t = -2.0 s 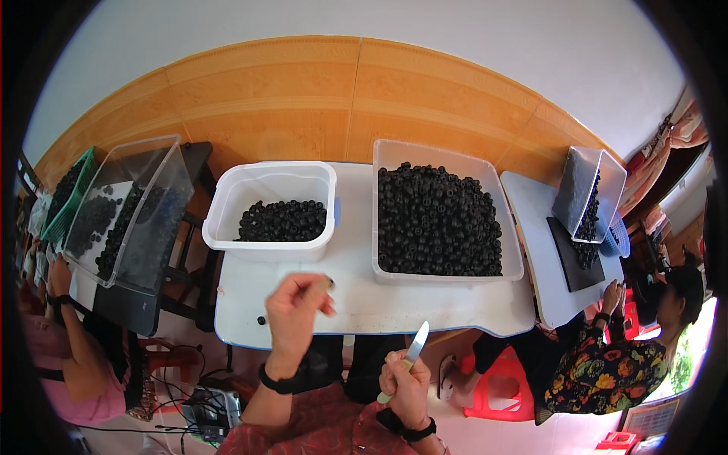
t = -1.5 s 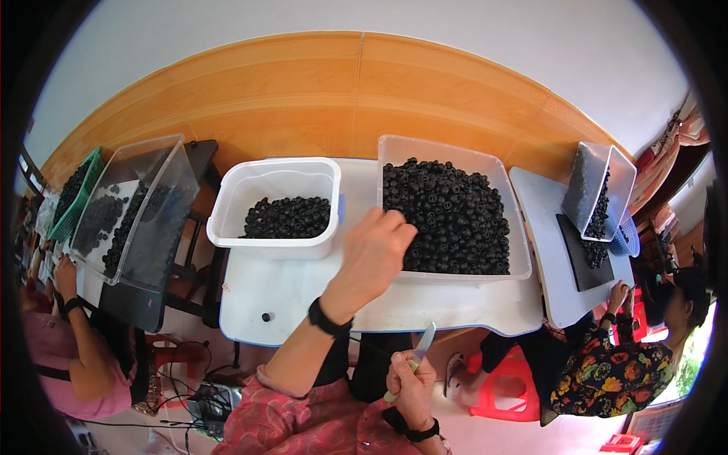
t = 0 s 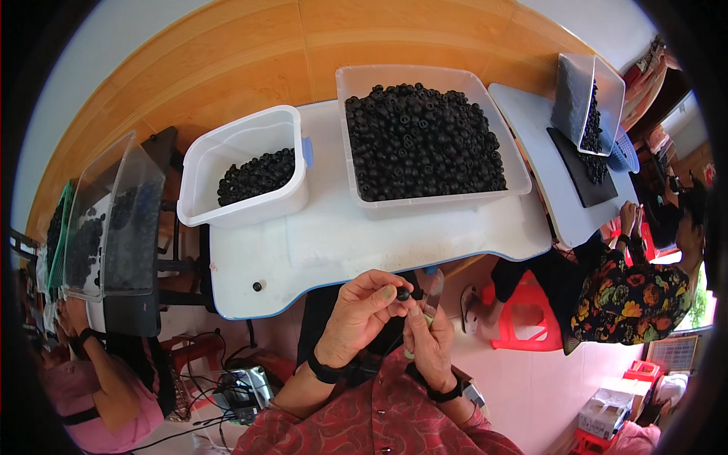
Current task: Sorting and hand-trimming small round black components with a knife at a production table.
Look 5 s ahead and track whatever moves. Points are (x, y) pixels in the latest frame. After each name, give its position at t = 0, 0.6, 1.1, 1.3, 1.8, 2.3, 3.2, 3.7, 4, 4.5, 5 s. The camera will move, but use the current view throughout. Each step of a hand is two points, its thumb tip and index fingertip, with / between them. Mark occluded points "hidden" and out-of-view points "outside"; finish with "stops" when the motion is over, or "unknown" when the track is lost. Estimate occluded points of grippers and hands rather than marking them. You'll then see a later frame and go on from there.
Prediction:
small knife with pale green handle: (430, 307) (425, 318) (429, 323) (434, 320) (430, 321) (402, 322) (416, 283) (426, 315) (426, 314) (399, 321) (395, 320)
small round black component: (403, 293) (395, 307) (400, 316) (401, 316) (397, 314) (392, 308) (393, 325) (393, 312) (393, 314) (390, 307) (389, 308)
left hand: (387, 290)/(396, 281) (386, 313)/(398, 296) (396, 325)/(401, 306) (398, 324)/(402, 307) (394, 319)/(400, 303) (384, 312)/(392, 298) (387, 329)/(389, 316) (386, 315)/(389, 305) (384, 312)/(390, 304) (378, 309)/(387, 301) (378, 311)/(387, 303)
right hand: (415, 308)/(408, 311) (407, 314)/(406, 312) (408, 317)/(408, 313) (414, 319)/(409, 316) (415, 320)/(407, 318) (404, 323)/(408, 305) (416, 299)/(421, 291) (405, 312)/(401, 312) (407, 315)/(401, 315) (403, 321)/(403, 306) (397, 318)/(403, 302)

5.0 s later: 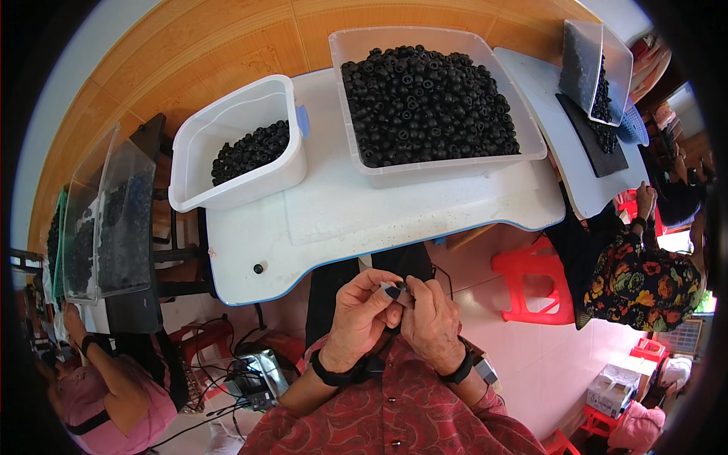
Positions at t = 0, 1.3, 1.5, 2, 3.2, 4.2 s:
small knife with pale green handle: (405, 298) (437, 294) (433, 295) (427, 295) (429, 293) (426, 285)
small round black component: (399, 286) (398, 295) (394, 299) (393, 294) (393, 300) hidden
left hand: (387, 290)/(396, 280) (387, 295)/(395, 288) (381, 296)/(390, 289) (381, 297)/(391, 284) (384, 301)/(390, 289) (321, 140)/(311, 130)
right hand: (408, 296)/(414, 278) (412, 297)/(406, 297) (411, 298)/(406, 302) (405, 297)/(402, 299) (411, 295)/(407, 294) (405, 284)/(407, 288)

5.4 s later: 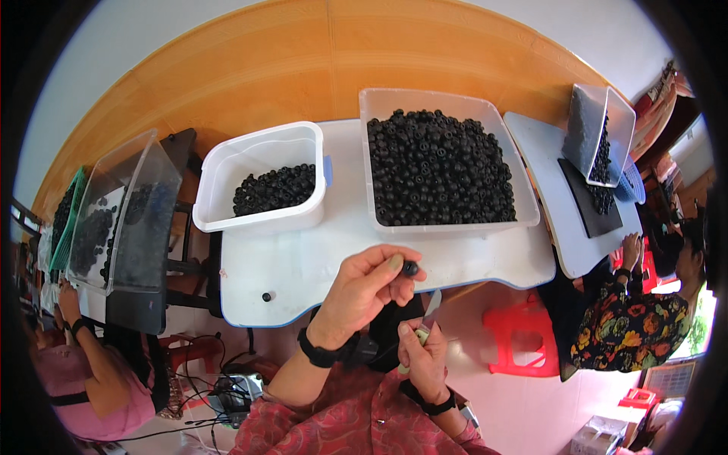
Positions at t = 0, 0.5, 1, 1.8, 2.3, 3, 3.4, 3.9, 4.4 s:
small knife with pale green handle: (424, 329) (438, 332) (433, 334) (402, 338) (401, 339) (416, 312) (430, 337) (428, 337) (399, 343)
small round black component: (409, 268) (407, 323) (404, 331) (396, 326) (396, 327) (404, 352) (399, 332) stops
left hand: (396, 256)/(415, 255) (398, 322)/(409, 312) (396, 327)/(406, 321) (388, 328)/(397, 319) (390, 331)/(394, 322) (392, 342)/(398, 336) (390, 332)/(394, 327) (387, 330)/(393, 329) (384, 331)/(391, 326)
right hand: (406, 326)/(406, 329) (420, 328)/(417, 328) (417, 333)/(412, 333) (406, 342)/(411, 323) (404, 342)/(412, 322) (417, 329)/(424, 315) (411, 333)/(408, 332) (410, 336)/(406, 338) (403, 341)/(405, 324)

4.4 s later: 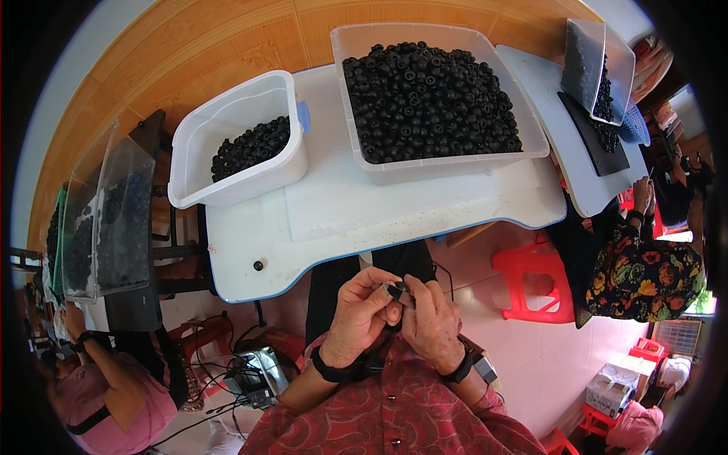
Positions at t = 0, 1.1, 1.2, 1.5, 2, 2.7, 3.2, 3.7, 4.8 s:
small knife with pale green handle: (406, 299) (402, 285) (405, 279) (434, 291) (430, 287) (420, 278) (434, 275) (434, 274) (447, 279)
small round black component: (399, 287) (395, 294) (395, 300) (398, 291) (394, 292) (349, 237) hidden hidden hidden
left hand: (388, 289)/(395, 281) (385, 297)/(390, 289) (384, 300)/(389, 292) (387, 288)/(391, 285) (382, 289)/(387, 284) (340, 238)/(341, 237) (347, 125)/(340, 116) (401, 138)/(402, 132) (409, 283)/(418, 265)
right hand: (411, 297)/(411, 277) (410, 289)/(415, 271) (412, 287)/(417, 269) (409, 291)/(412, 285) (410, 287)/(407, 294) (400, 283)/(399, 282) (412, 276)/(412, 278) (413, 274)/(414, 277) (424, 278)/(423, 276)

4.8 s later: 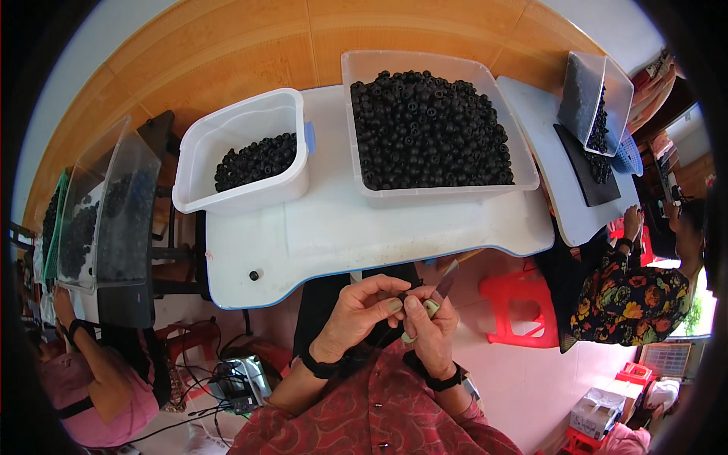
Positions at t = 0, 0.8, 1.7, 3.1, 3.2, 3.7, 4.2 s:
small knife with pale green handle: (435, 300) (433, 306) (397, 311) stops
left hand: (398, 302)/(407, 285) (393, 305)/(401, 296) (384, 303)/(391, 291) (384, 308)/(388, 296) (385, 309)/(387, 298) stops
right hand: (413, 298)/(411, 296) (412, 305)/(407, 305) (400, 311)/(405, 292) stops

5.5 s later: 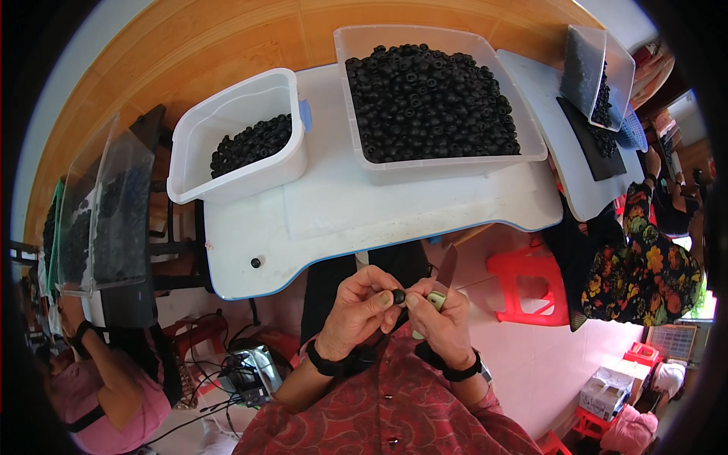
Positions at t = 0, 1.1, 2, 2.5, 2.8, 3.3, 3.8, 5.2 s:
small knife with pale green handle: (438, 293) (409, 304) (441, 294) (439, 296) (439, 293) (436, 298) (426, 303) (432, 298)
right hand: (412, 297)/(409, 301) (413, 303)/(418, 277) (414, 295)/(411, 295) (415, 300)/(410, 297) (418, 299)/(414, 289) (415, 301)/(412, 293) (409, 304)/(415, 290) (412, 295)/(411, 285)

